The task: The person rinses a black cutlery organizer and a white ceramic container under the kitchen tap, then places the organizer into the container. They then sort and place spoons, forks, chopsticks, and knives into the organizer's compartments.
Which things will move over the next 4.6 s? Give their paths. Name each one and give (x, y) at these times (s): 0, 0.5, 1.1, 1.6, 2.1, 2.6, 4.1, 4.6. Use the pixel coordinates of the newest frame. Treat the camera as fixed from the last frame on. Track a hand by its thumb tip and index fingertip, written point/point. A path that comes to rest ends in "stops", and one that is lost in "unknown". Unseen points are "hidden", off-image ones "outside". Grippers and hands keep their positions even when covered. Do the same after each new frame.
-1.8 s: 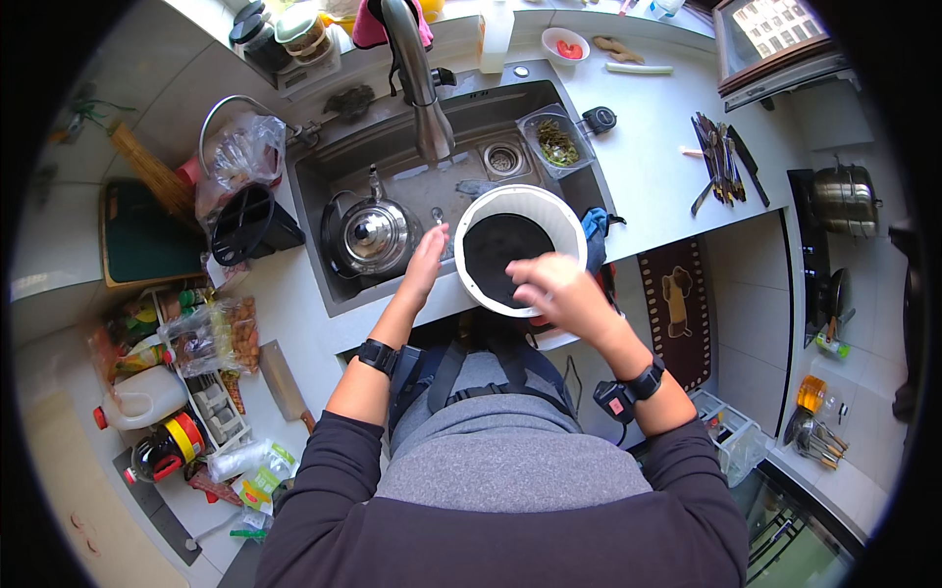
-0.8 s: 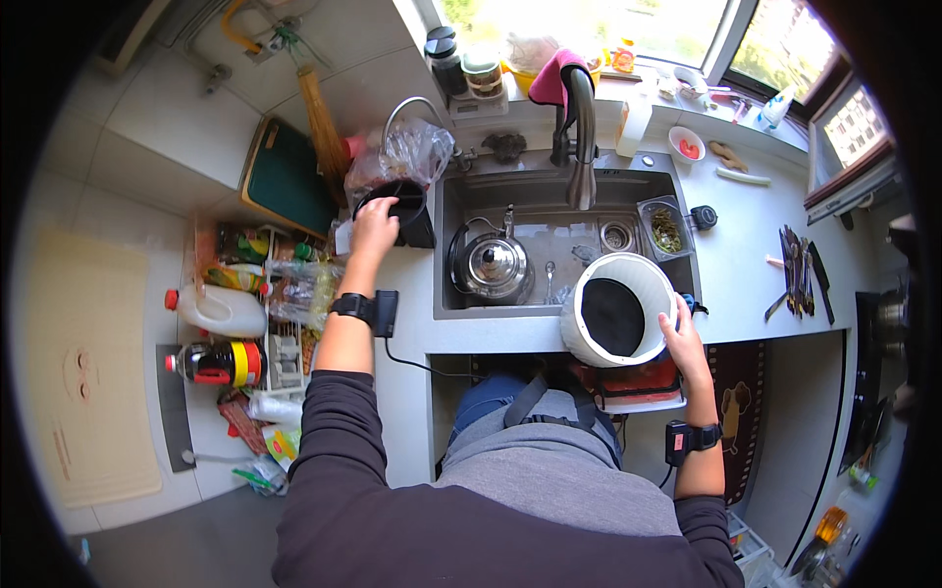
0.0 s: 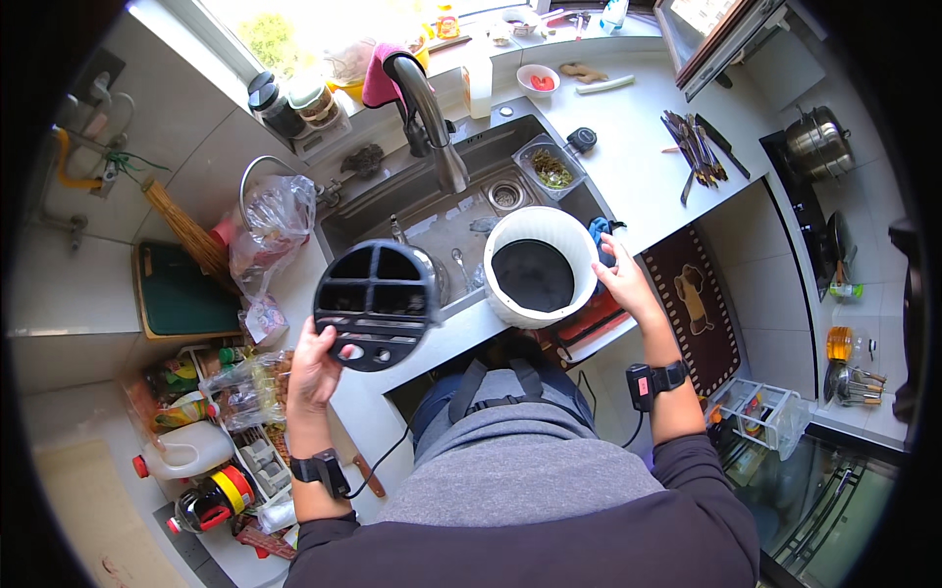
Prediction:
black cutlery organizer insert: (375, 304) (550, 248) (545, 263) (533, 266) (537, 264) (540, 264) (541, 274) (542, 273)
left hand: (328, 324)/(330, 307) (499, 266)/(492, 244) (535, 286)/(526, 265) (505, 284)/(495, 286) (510, 274)/(491, 238) unknown
right hand: (594, 264)/(605, 234) (633, 226)/(623, 213) (570, 254)/(555, 233) (563, 247)/(538, 235) (555, 247)/(535, 234) (560, 248)/(539, 233) (552, 263)/(532, 250) (561, 261)/(533, 248)

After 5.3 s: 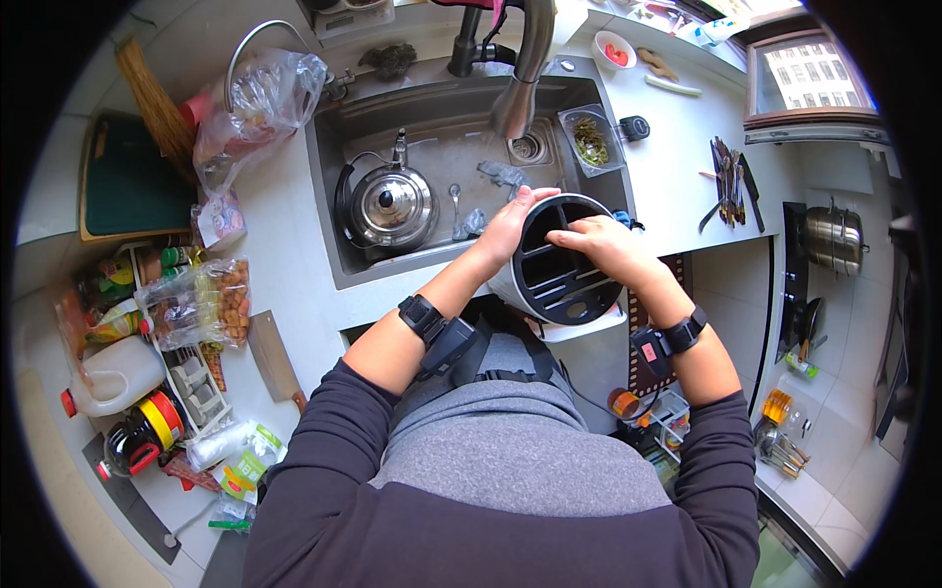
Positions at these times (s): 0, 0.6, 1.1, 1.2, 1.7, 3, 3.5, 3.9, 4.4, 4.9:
white ribbed ceramic container: (556, 260) (552, 259) (522, 247) (520, 247) hidden (517, 233) (521, 239) (524, 240) (543, 253) (565, 257)
black cutlery organizer insert: (571, 260) (575, 260) (582, 268) (587, 268) (601, 273) (608, 254) (594, 271) (591, 271) (572, 261) (570, 260)
left hand: (526, 183)/(562, 193) (518, 208)/(549, 199) (530, 243)/(544, 206) (533, 245)/(545, 207) unknown
right hand: (577, 249)/(550, 236) (590, 250)/(556, 234) (585, 263)/(572, 240) (589, 261)/(575, 244) (601, 265)/(592, 254) (601, 269)/(597, 267) (595, 281)/(579, 268) (587, 277)/(569, 267) (571, 269)/(556, 242) (593, 256)/(607, 225)

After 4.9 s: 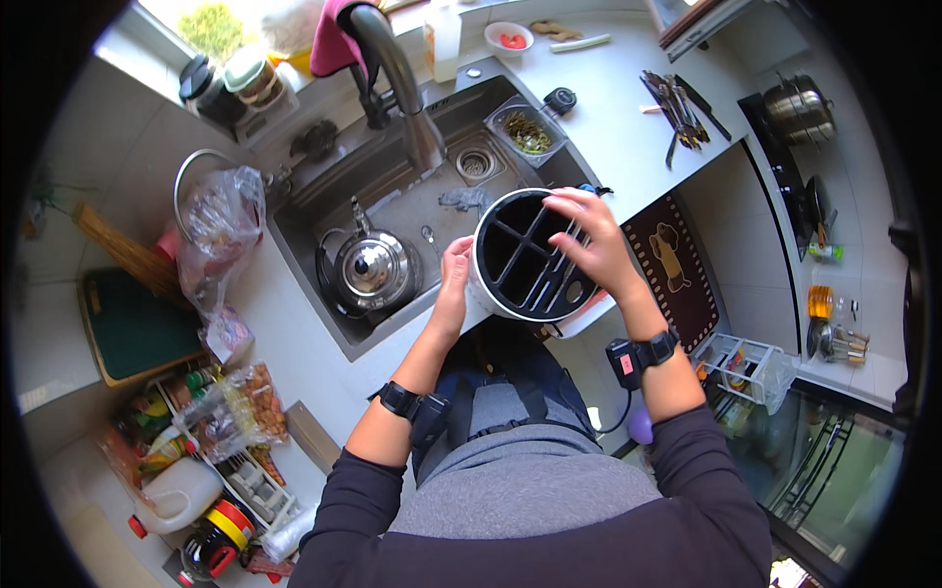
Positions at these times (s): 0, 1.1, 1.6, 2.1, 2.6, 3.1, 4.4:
white ribbed ceramic container: (533, 256) (680, 200) (639, 158) (687, 107) (685, 124) (660, 138) (642, 137)
black cutlery organizer insert: (537, 256) (703, 200) (701, 155) (723, 101) (700, 113) (670, 129) (655, 121)
round black drip tray: hidden (586, 269) (487, 248) (587, 178) (587, 183) hidden hidden
left hand: (461, 254)/(469, 236) (570, 225)/(537, 193) (452, 270)/(440, 268) (574, 202)/(548, 198) (596, 193)/(577, 193) (604, 215)/(588, 206) (604, 367)/(592, 354)
right hand: (558, 243)/(558, 208) (676, 205)/(638, 175) (687, 188)/(663, 178) (728, 126)/(713, 117) (697, 125)/(679, 119) (677, 137)/(663, 134) (677, 123)/(669, 105)

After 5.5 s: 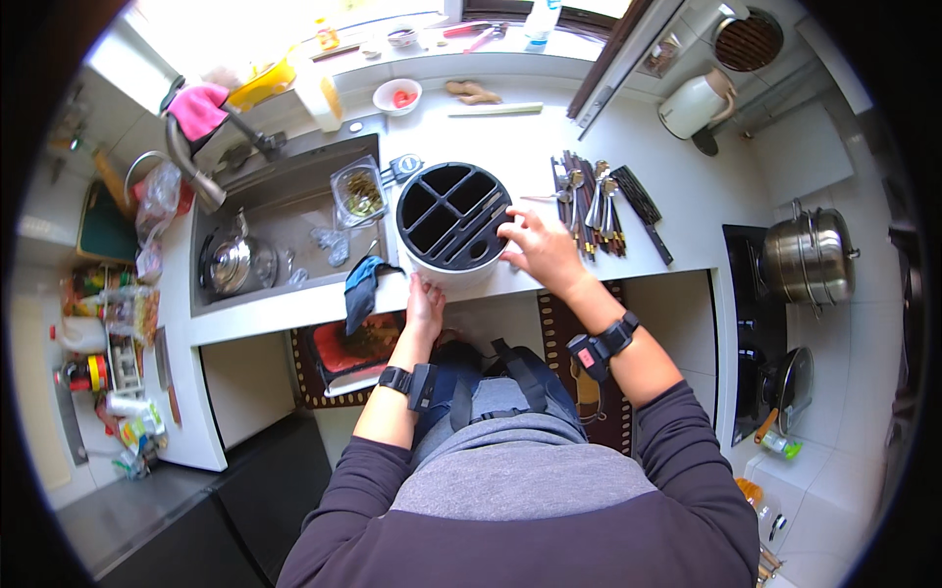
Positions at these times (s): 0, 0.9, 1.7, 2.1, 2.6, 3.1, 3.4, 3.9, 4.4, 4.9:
white ribbed ceramic container: (453, 228) (476, 208) (476, 208) (476, 208) (476, 208) (476, 208) (475, 210) (474, 209) (466, 196) (483, 204)
black cutlery organizer insert: (455, 218) (478, 201) (478, 201) (478, 201) (478, 201) (478, 201) (476, 205) (473, 203) (466, 186) (481, 196)
bunch of metal spoons: (602, 198) (592, 197) (613, 199) (612, 198) (602, 203) (628, 175) (631, 159) (584, 168) (597, 159) (611, 148)
left hand: (411, 273)/(420, 274) (521, 278)/(519, 275) (556, 268)/(549, 252) (451, 240)/(445, 228) (443, 241)/(438, 230) (466, 249)/(423, 219) (472, 248)/(408, 218) (435, 181)/(431, 158) (457, 234)/(413, 220) (442, 178)/(428, 156)
right hand: (505, 254)/(505, 234) (583, 201)/(607, 204) (605, 203)/(613, 209) (602, 197)/(609, 206) (593, 206)/(598, 214) (625, 174)/(622, 177) (628, 159)/(623, 160) (578, 177)/(574, 178) (591, 171)/(586, 171) (597, 157)/(591, 155)

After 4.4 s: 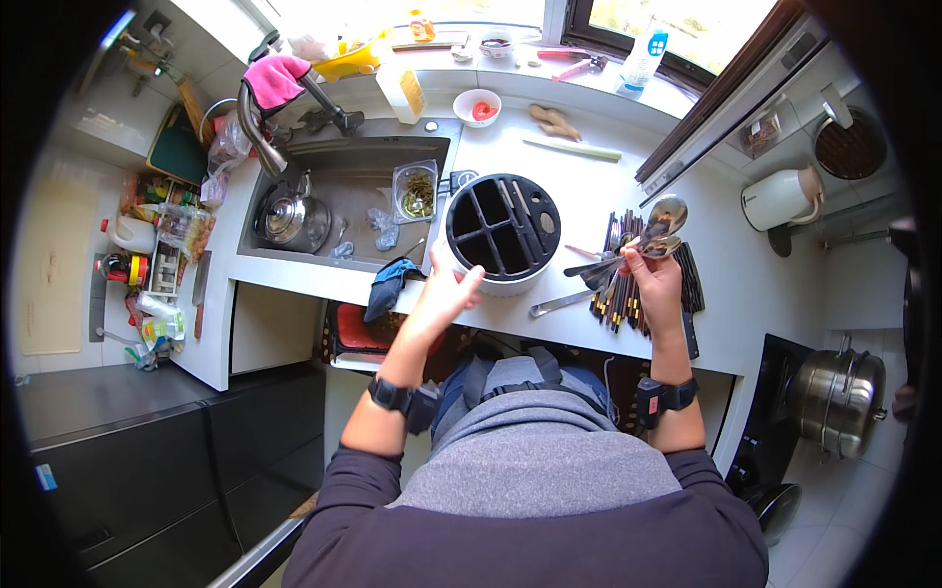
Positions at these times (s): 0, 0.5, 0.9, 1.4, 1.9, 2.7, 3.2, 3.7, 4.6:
white ribbed ceramic container: (502, 235) (521, 245) (503, 242) (512, 236) stops
black cutlery organizer insert: (503, 226) (521, 237) (503, 234) (512, 230) stops
bunch of metal spoons: (636, 243) (651, 242) (544, 229) (466, 260) (493, 256) stops
silver table knife: (561, 303) (561, 303) (561, 303) (561, 303) (561, 303) (550, 277) (542, 257) (564, 239) (564, 239)
single metal spoon: (625, 251) (625, 251) (625, 251) (625, 251) (625, 251) (625, 251) (625, 251) (627, 240) (553, 238)
left hand: (480, 271)/(447, 242) (487, 209)/(482, 182) (457, 251)/(440, 213) (472, 273)/(462, 222) (485, 266)/(475, 227) (472, 277)/(440, 241) (491, 276)/(464, 235) (471, 276)/(466, 235) (493, 283)/(472, 245)
right hand: (629, 250)/(626, 248) (636, 240)/(633, 235) (541, 242)/(540, 232) (490, 272)/(485, 260) (580, 259)/(572, 246) (611, 257)/(614, 254) (531, 261)/(532, 252) (626, 239)/(638, 219) (575, 232)/(581, 226)

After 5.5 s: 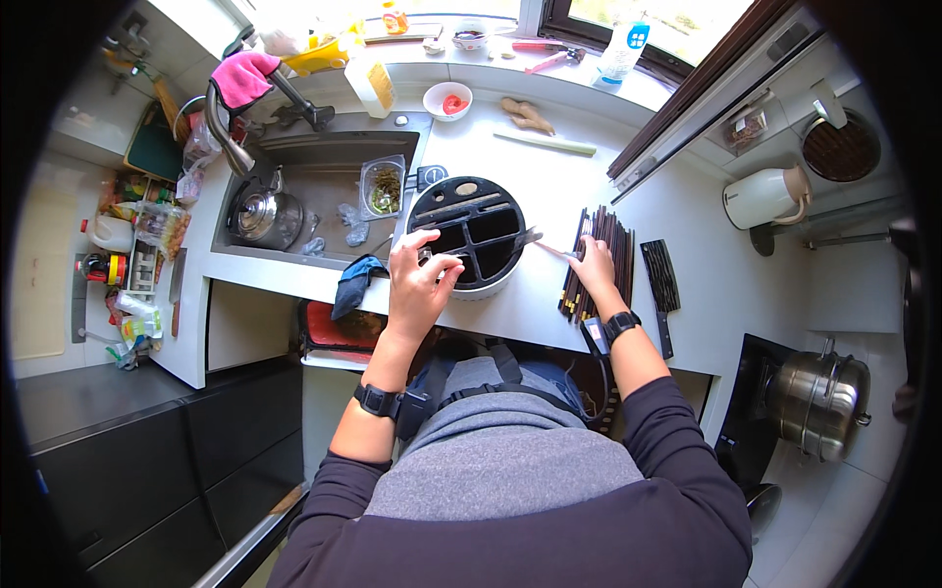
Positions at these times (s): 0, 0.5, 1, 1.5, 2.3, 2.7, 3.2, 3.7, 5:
silver table knife: (527, 237) (527, 237) (529, 236) (531, 236) (597, 245) (585, 270) (569, 245) (525, 242) hidden
single metal spoon: (462, 264) (443, 274) (443, 274) (443, 274) hidden hidden hidden hidden hidden
small pink-handled spoon: (556, 251) (571, 242) (503, 261) (497, 256) (497, 256) (497, 256) (497, 256) hidden hidden
metal fork: (583, 232) (583, 232) (583, 232) (583, 232) (583, 232) (583, 232) (583, 232) (583, 232) (609, 225)
left hand: (459, 270)/(456, 263) (424, 274)/(402, 254) (415, 271)/(404, 245) (461, 281)/(414, 236) (422, 261)/(387, 226) (556, 286)/(563, 279) (461, 310)/(460, 330) (420, 298)/(431, 302) (491, 266)/(496, 257)
right hand: (574, 258)/(583, 244) (591, 251)/(593, 248) (527, 257)/(522, 255) (523, 247)/(539, 220) (663, 227)/(653, 217) (614, 236)/(598, 226) (622, 224)/(613, 210) (509, 243)/(521, 215) (605, 231)/(607, 224)

